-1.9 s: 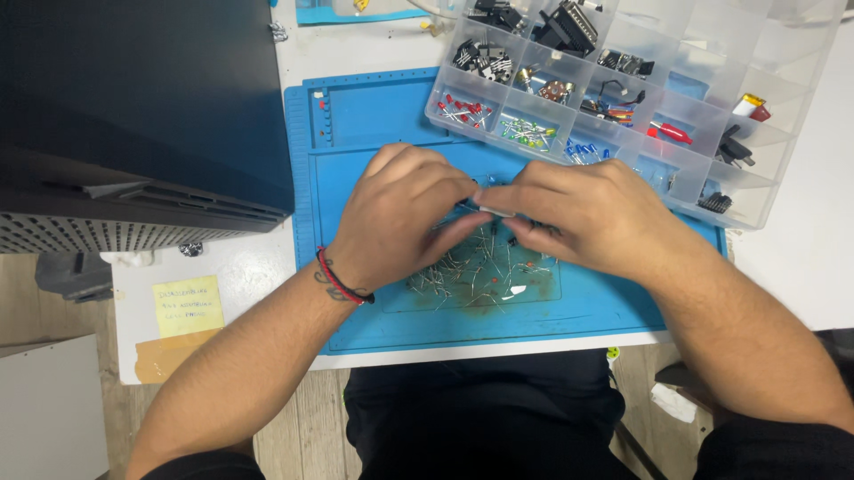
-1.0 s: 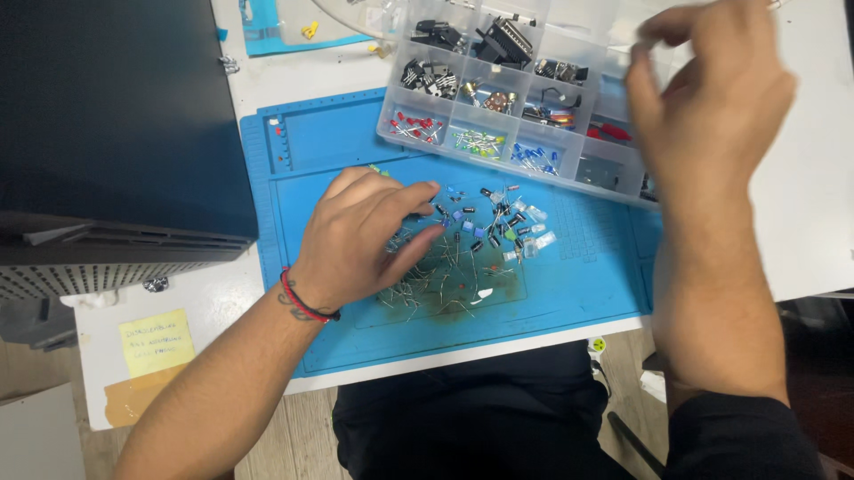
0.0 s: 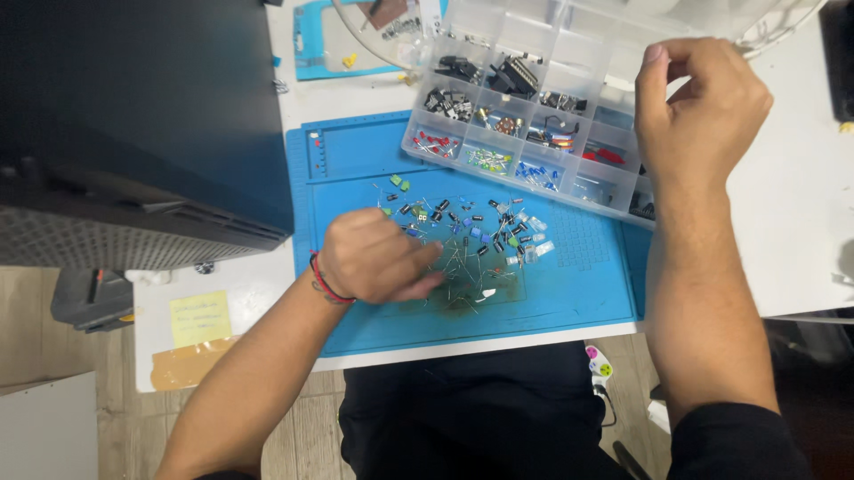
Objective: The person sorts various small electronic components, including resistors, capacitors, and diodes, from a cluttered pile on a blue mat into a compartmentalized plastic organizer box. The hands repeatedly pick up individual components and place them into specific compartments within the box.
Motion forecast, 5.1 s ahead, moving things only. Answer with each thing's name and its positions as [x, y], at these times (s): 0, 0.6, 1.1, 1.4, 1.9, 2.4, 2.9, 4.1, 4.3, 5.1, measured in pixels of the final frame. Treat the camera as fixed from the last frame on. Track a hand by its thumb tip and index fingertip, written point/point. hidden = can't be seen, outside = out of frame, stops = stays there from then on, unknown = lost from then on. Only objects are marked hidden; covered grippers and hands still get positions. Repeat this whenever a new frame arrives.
clear plastic connector: [543, 249] [543, 249] [543, 249] [543, 249] [524, 249] [519, 249] [519, 255] [522, 259] [523, 260] [690, 174]
left hand: [444, 276]/[436, 250] [277, 434]/[275, 425] [371, 392]/[354, 380] [465, 316]/[453, 300] [502, 248]/[496, 236] [496, 257]/[494, 249] [516, 271]/[510, 248] [513, 256]/[508, 253] [514, 259]/[510, 255] [517, 265]/[507, 251]
right hand: [660, 54]/[658, 67] [694, 306]/[692, 302] [588, 297]/[590, 273] [520, 279]/[535, 232] [527, 259]/[522, 246] [525, 257]/[518, 250] [529, 259]/[525, 256] [533, 256]/[524, 253] [522, 266]/[525, 251] [688, 170]/[703, 172]

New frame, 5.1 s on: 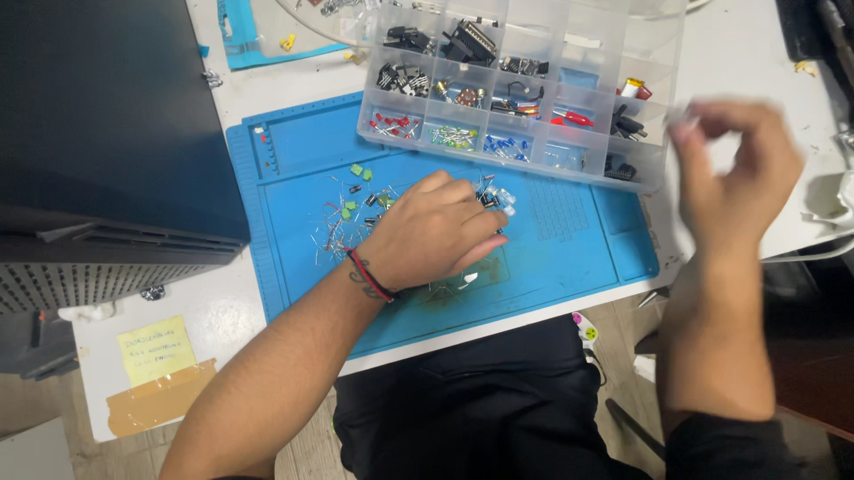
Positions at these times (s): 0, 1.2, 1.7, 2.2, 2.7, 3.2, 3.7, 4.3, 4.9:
clear plastic connector: [681, 119] [731, 26] [704, 28] [668, 47] hidden hidden hidden hidden hidden
left hand: [505, 239]/[493, 225] [469, 207]/[470, 197] [483, 205]/[486, 179] [480, 211]/[489, 184] [464, 199]/[495, 181] [472, 192]/[486, 173] [463, 200]/[476, 189] [459, 200]/[456, 203] [486, 241]/[489, 224]
right hand: [679, 114]/[695, 115] [755, 27]/[725, 39] [714, 35]/[710, 45] [666, 53]/[678, 43] [725, 40]/[747, 33] [624, 184]/[618, 185] [516, 230]/[499, 209] [513, 230]/[508, 200] [514, 226]/[508, 200]

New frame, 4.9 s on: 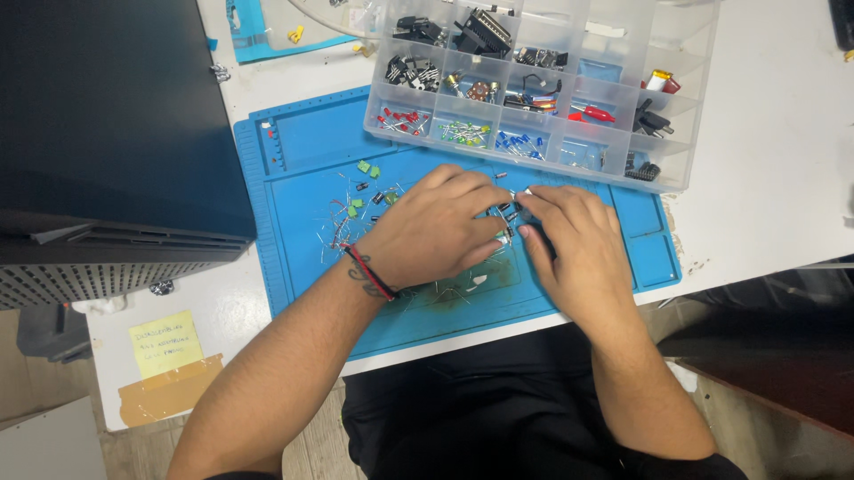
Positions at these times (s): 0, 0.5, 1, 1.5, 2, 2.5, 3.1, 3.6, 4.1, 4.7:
clear plastic connector: [527, 193] hidden hidden hidden [513, 211] [532, 210] [747, 56] [716, 22] hidden hidden
left hand: [496, 242]/[499, 225] [452, 218]/[446, 210] [386, 181]/[361, 194] [370, 199]/[363, 207] [397, 180]/[378, 193] [413, 187]/[387, 200] [420, 191]/[367, 213] stops
right hand: [525, 227]/[520, 199] [523, 229]/[524, 222] [524, 224]/[519, 217] [515, 237]/[530, 222] [529, 222]/[536, 203] [535, 216]/[542, 207] [766, 62]/[755, 71] [720, 22]/[719, 19] [721, 21]/outside [703, 31]/[734, 10]

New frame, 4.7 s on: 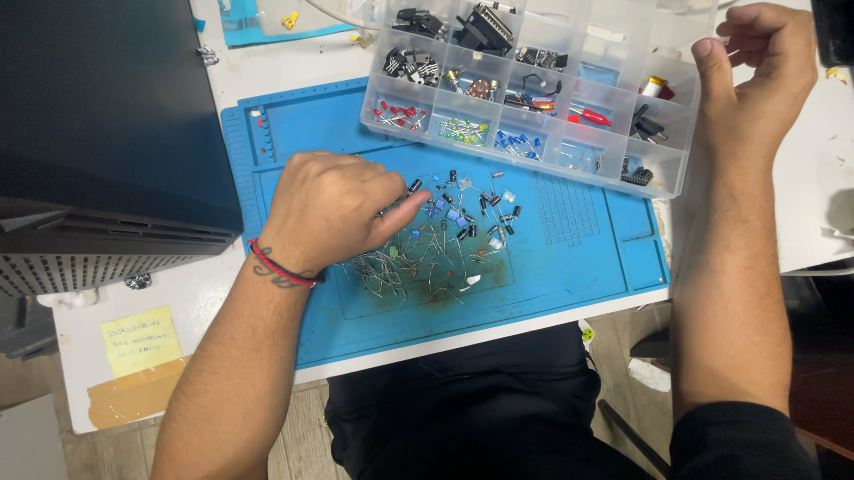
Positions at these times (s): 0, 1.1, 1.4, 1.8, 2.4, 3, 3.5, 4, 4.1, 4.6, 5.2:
left hand: [423, 192]/[368, 213] [413, 183]/[361, 206] [407, 179]/[356, 200] [389, 167]/[339, 192] [317, 198]/[309, 218] [276, 215]/[302, 213] [303, 194]/[307, 202] [394, 182]/[392, 186] [408, 189]/[408, 197] [414, 193]/[409, 200] [370, 161]/[356, 168]
right hand: [702, 40]/[733, 21] [752, 93]/[772, 99] [539, 179]/[551, 169] [446, 227]/[442, 214] [460, 223]/[464, 217] [462, 212]/[466, 214] [460, 214]/[465, 214] [457, 217]/[461, 183] [449, 224]/[454, 183] [470, 172]/[470, 175] [564, 75]/[572, 70]

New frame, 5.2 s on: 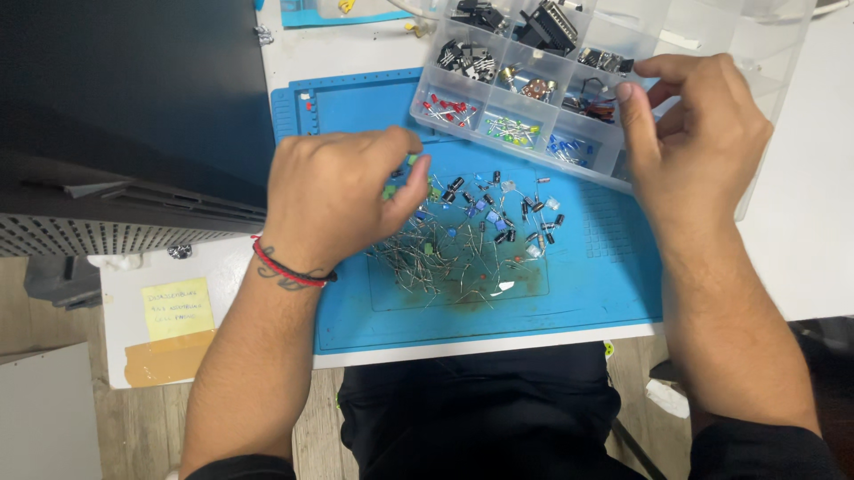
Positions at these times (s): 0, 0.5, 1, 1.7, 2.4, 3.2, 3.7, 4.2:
left hand: [419, 154]/[405, 161] [325, 209]/[327, 229] [332, 233]/[352, 240] [433, 200]/[432, 200] [487, 190]/[478, 201] [448, 159]/[455, 153] [435, 133]/[440, 120] [457, 138]/[445, 107]
right hand: [633, 80]/[643, 75] [634, 85]/[638, 86] [617, 97]/[612, 112] [518, 185]/[526, 177] [522, 189]/[523, 190] [663, 77]/[665, 64] [632, 96]/[622, 90] [634, 106]/[622, 98]

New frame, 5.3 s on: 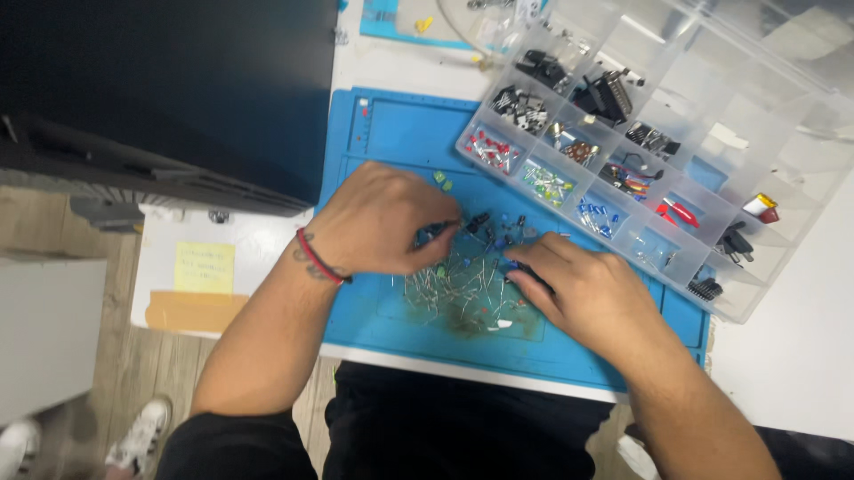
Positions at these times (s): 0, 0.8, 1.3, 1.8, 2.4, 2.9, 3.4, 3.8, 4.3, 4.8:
small blue component: hidden hidden hidden hidden [500, 242] [498, 243] [524, 248] [520, 252] [503, 249] [497, 244]
left hand: [452, 229]/[454, 224] [431, 243]/[437, 247] [489, 253]/[486, 251] [496, 249]/[500, 239] [497, 244]/[506, 233] [494, 239]/[510, 226] [494, 255]/[491, 253] [491, 253]/[488, 251] [488, 244]/[492, 237] [483, 237]/[506, 212]
right hand: [514, 272]/[511, 260] [517, 270]/[512, 260] [521, 275]/[524, 271] [515, 277]/[514, 267] [519, 282]/[529, 274] [524, 265]/[532, 251] [529, 253]/[526, 244] [523, 257]/[526, 249] [522, 254]/[517, 248] [513, 250]/[517, 253]

